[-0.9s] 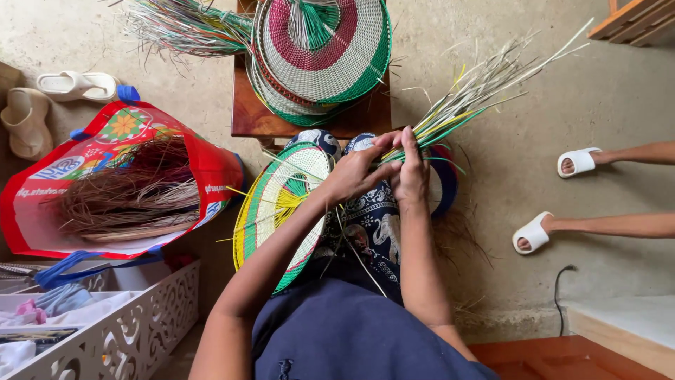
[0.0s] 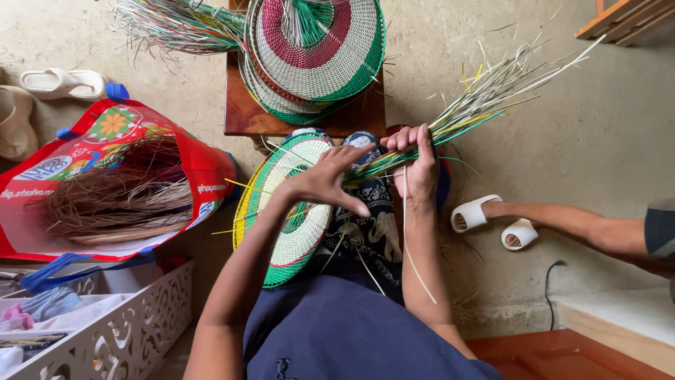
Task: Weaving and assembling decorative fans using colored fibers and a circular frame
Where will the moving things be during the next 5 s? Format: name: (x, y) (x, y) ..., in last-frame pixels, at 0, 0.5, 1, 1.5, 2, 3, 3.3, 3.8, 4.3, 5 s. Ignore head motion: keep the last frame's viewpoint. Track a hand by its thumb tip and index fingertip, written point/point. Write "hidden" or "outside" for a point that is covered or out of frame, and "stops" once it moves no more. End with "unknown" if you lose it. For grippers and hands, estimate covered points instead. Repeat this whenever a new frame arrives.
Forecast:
green, white and yellow woven fan with long fiber handle: (306, 195) (305, 195) (309, 193) (311, 192) (310, 208) (311, 197) (310, 204) (310, 200) (308, 193) (307, 194)
single pale fiber strand: (409, 248) (411, 245) (417, 203) (375, 198) (353, 191) (391, 188) (413, 156) (412, 171) (405, 185) (401, 170)
left hand: (371, 218)/(373, 141) (386, 186)/(377, 174) (387, 165)/(374, 173) (406, 159)/(387, 176) (410, 225)/(391, 225) (394, 167)/(396, 181) (402, 192)/(384, 211) (398, 182)/(382, 211) (394, 168)/(400, 162) (389, 168)/(399, 153)
right hand: (429, 124)/(414, 140) (429, 130)/(414, 147) (408, 171)/(402, 170) (370, 202)/(361, 203) (417, 171)/(376, 160) (403, 203)/(400, 195) (417, 184)/(406, 158) (401, 176)/(394, 182) (409, 197)/(400, 206) (402, 179)/(398, 180)

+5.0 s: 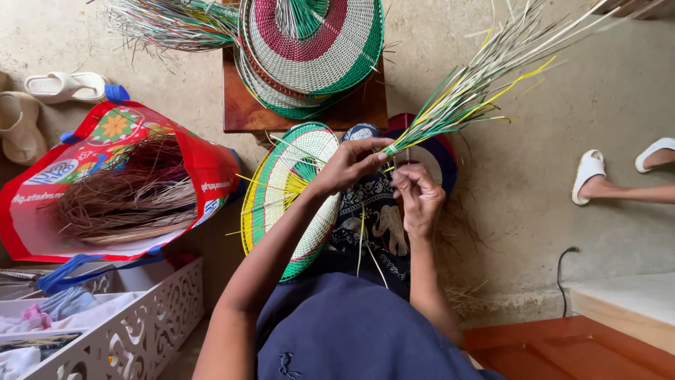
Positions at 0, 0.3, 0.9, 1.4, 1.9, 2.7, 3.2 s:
green, white and yellow woven fan with long fiber handle: (302, 190) (302, 191) (302, 191) (302, 189) (301, 191) (296, 183) (280, 171)
single pale fiber strand: (397, 161) (391, 158) (391, 150) (391, 151) (396, 145) (386, 144) hidden
left hand: (384, 160)/(394, 144) (388, 156)/(392, 140) (387, 154)/(390, 139) (386, 155)/(387, 140) (386, 155)/(387, 144) (379, 162)/(377, 149) (271, 16)/(308, 29)
right hand: (398, 171)/(395, 172) (391, 171)/(387, 177) (391, 156)/(387, 163) (391, 159)/(387, 165) (390, 147)/(399, 132) (488, 139)/(492, 148) (390, 142)/(402, 118)

